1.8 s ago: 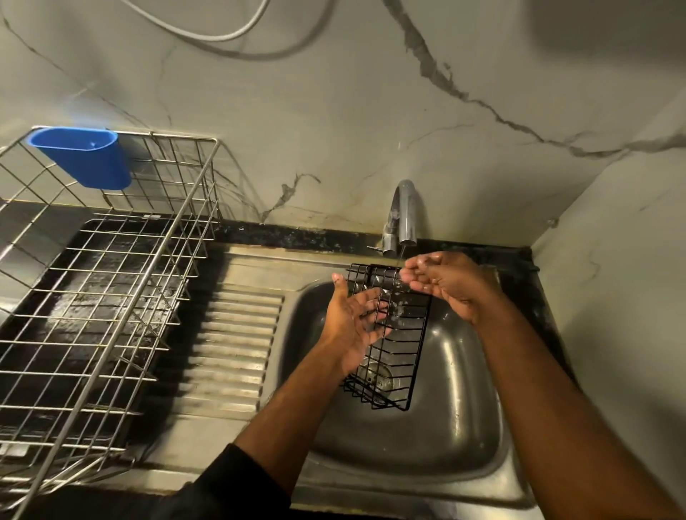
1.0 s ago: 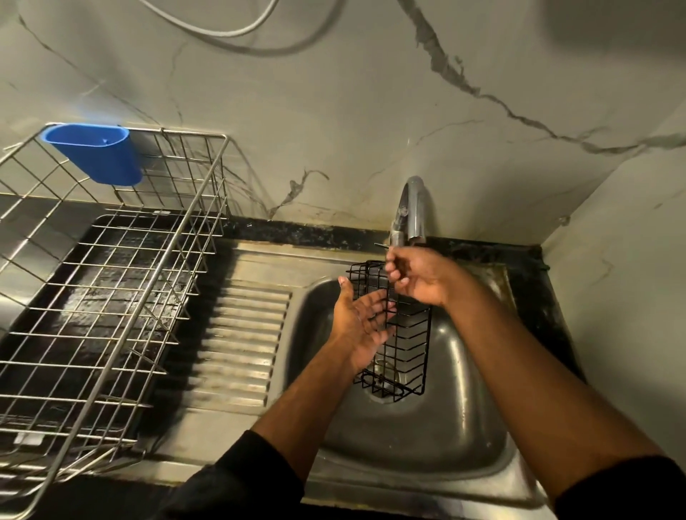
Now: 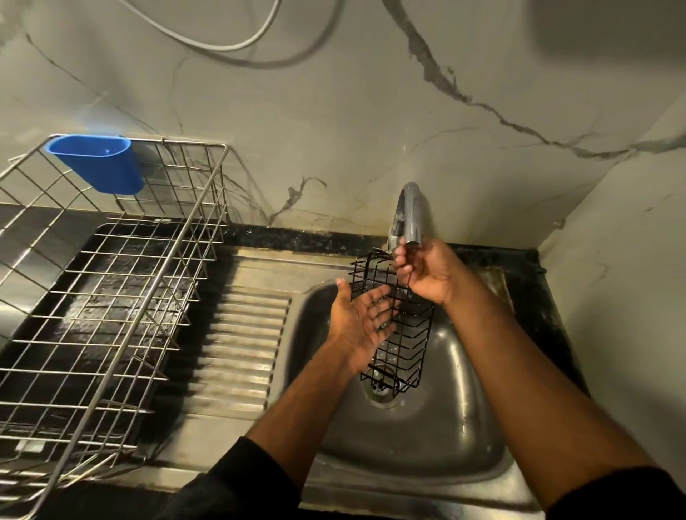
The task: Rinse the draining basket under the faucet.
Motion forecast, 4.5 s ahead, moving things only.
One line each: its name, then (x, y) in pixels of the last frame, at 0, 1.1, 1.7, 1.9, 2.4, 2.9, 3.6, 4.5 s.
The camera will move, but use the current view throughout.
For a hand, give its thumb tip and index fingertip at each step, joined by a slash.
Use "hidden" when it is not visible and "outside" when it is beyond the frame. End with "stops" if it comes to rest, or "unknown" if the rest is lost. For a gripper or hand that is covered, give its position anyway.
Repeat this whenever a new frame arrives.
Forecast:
black wire draining basket: (392, 322) (409, 339) (415, 309) (412, 303) (397, 293) (382, 297) (348, 306) (377, 303)
left hand: (341, 280)/(390, 291) (376, 280)/(380, 282) (386, 271)/(385, 293) (366, 267)/(369, 287) (320, 286)/(334, 299) (312, 282)/(321, 291) (268, 291)/(279, 308) (301, 280)/(321, 297)
right hand: (401, 241)/(396, 244) (433, 262)/(420, 272) (476, 276)/(455, 275) (481, 279)/(463, 285) (468, 288)/(463, 297) (446, 296)/(436, 293) (418, 277)/(405, 281) (452, 305)/(438, 291)

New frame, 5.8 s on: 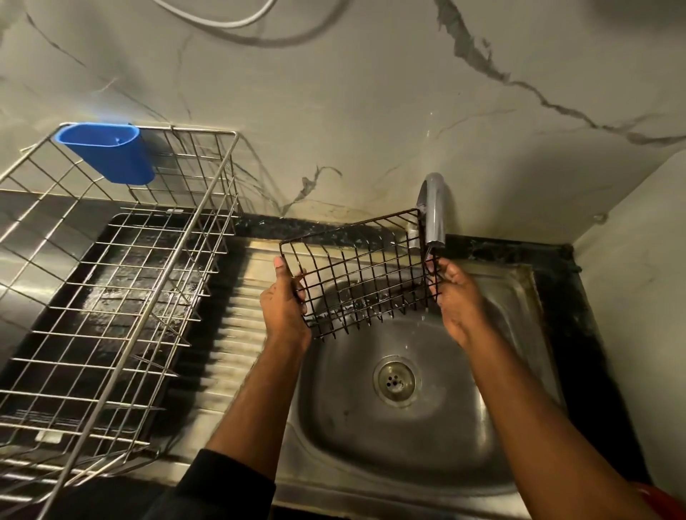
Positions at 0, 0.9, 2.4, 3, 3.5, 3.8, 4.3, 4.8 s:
black wire draining basket: (359, 274) (353, 276) (418, 259) (436, 257) (440, 255) (438, 255) (462, 262) (480, 263)
left hand: (279, 257)/(302, 284) (275, 266)/(301, 293) (345, 227)/(354, 238) (363, 224)/(377, 237) (378, 217)/(372, 234) (375, 225)/(371, 234) (387, 238)/(398, 242) (402, 243)/(415, 240)
right hand: (437, 289)/(431, 258) (440, 244)/(425, 242) (498, 247)/(483, 261) (524, 250)/(509, 261) (522, 252)/(503, 262) (523, 250)/(506, 269) (552, 253)/(524, 267) (573, 264)/(553, 276)

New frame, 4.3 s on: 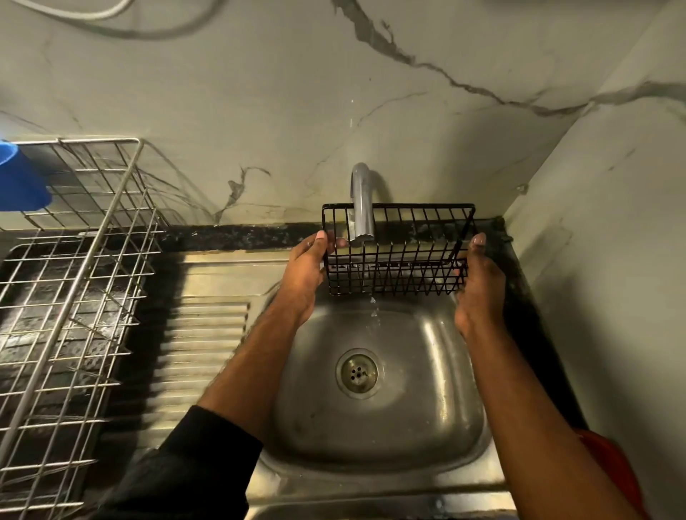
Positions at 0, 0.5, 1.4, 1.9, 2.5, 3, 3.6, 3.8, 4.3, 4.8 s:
black wire draining basket: (398, 250) (415, 248) (410, 254) (417, 255) (423, 255) (417, 253) (425, 262) (401, 277) (366, 296) (352, 300)
left hand: (322, 235)/(335, 238) (338, 238)/(351, 233) (342, 254)/(346, 227) (345, 260)/(350, 230) (353, 263)/(358, 239) (350, 251)/(353, 218) (363, 266)/(358, 235) (337, 265)/(335, 239) (293, 264)/(290, 266) (279, 262)/(280, 273)
right hand: (476, 231)/(456, 247) (498, 239)/(482, 252) (469, 245)/(469, 274) (477, 245)/(471, 263) (486, 242)/(476, 259) (473, 241)/(467, 258) (469, 243)/(475, 252) (451, 249)/(457, 256) (428, 257)/(419, 263) (406, 247)/(414, 239)

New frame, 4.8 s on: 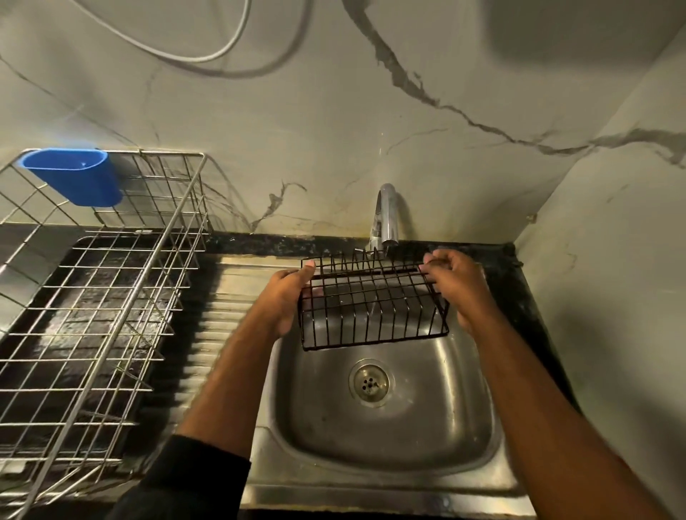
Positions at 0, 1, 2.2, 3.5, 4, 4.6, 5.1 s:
black wire draining basket: (373, 301) (394, 297) (406, 301) (436, 312) (420, 311) (387, 300) (383, 294)
left hand: (312, 262)/(310, 274) (300, 250)/(340, 269) (328, 249)/(340, 258) (348, 245)/(380, 252) (328, 248)/(361, 255) (293, 251)/(324, 256) (329, 269)/(323, 252)
right hand: (425, 256)/(431, 251) (432, 256)/(433, 277) (457, 267)/(452, 293) (498, 292)/(489, 314) (479, 285)/(471, 310) (441, 271)/(435, 294) (428, 259)/(425, 280)

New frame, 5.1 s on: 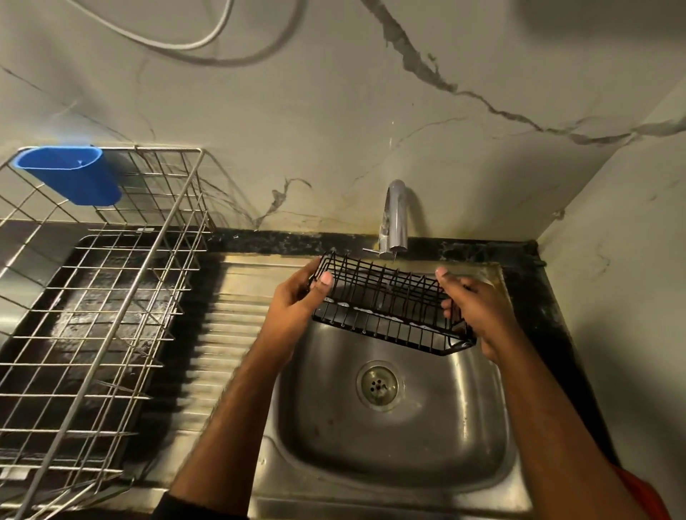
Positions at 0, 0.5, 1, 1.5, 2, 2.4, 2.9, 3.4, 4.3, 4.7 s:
black wire draining basket: (390, 303) (373, 295) (355, 291) (348, 293) (328, 302) (332, 303) (332, 325) (359, 327) (386, 332) (395, 319)
left hand: (331, 278)/(326, 257) (320, 287)/(312, 260) (309, 307)/(289, 257) (297, 310)/(277, 261) (281, 317)/(247, 275) (286, 308)/(243, 283) (276, 288)/(264, 319) (266, 285)/(283, 305) (342, 313)/(332, 302) (381, 313)/(369, 290)
right hand: (440, 266)/(437, 288) (417, 259)/(419, 278) (418, 233)/(400, 265) (415, 250)/(401, 260) (395, 257)/(380, 260) (405, 257)/(391, 257) (394, 254)/(374, 268) (410, 262)/(411, 243) (402, 263)/(403, 251) (384, 265)/(401, 256)

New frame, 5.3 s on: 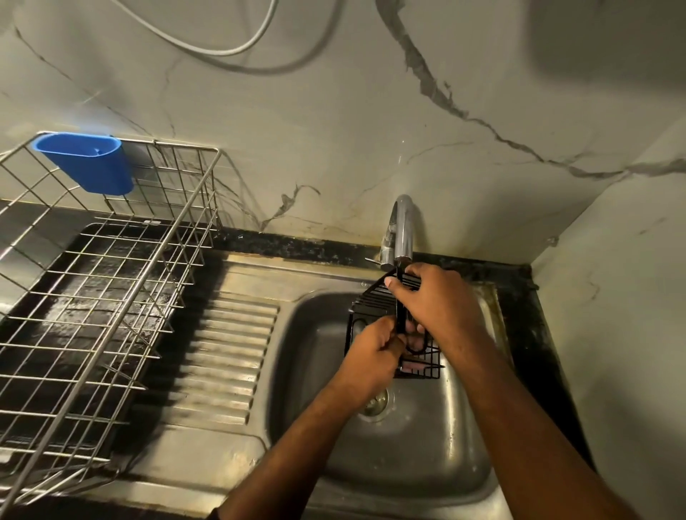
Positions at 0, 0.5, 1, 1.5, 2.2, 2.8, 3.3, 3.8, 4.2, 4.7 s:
black wire draining basket: (393, 327) (395, 327) (389, 333) (382, 336) (380, 337) (379, 335) (371, 329) (379, 336) (385, 336) (361, 344)
left hand: (399, 337)/(411, 338) (369, 311)/(386, 318) (362, 301)/(379, 311) (359, 297)/(376, 307) (358, 296)/(375, 307) (357, 297)/(374, 309) (327, 316)/(341, 325) (342, 291)/(361, 314) (350, 312)/(362, 331) (329, 317)/(326, 349)
right hand: (391, 273)/(406, 266) (413, 283)/(411, 272) (414, 283)/(410, 278) (414, 285)/(410, 284) (413, 286)/(409, 287) (412, 282)/(409, 293) (406, 277)/(390, 300) (369, 334)/(381, 330) (391, 319)/(387, 309) (401, 290)/(404, 261)

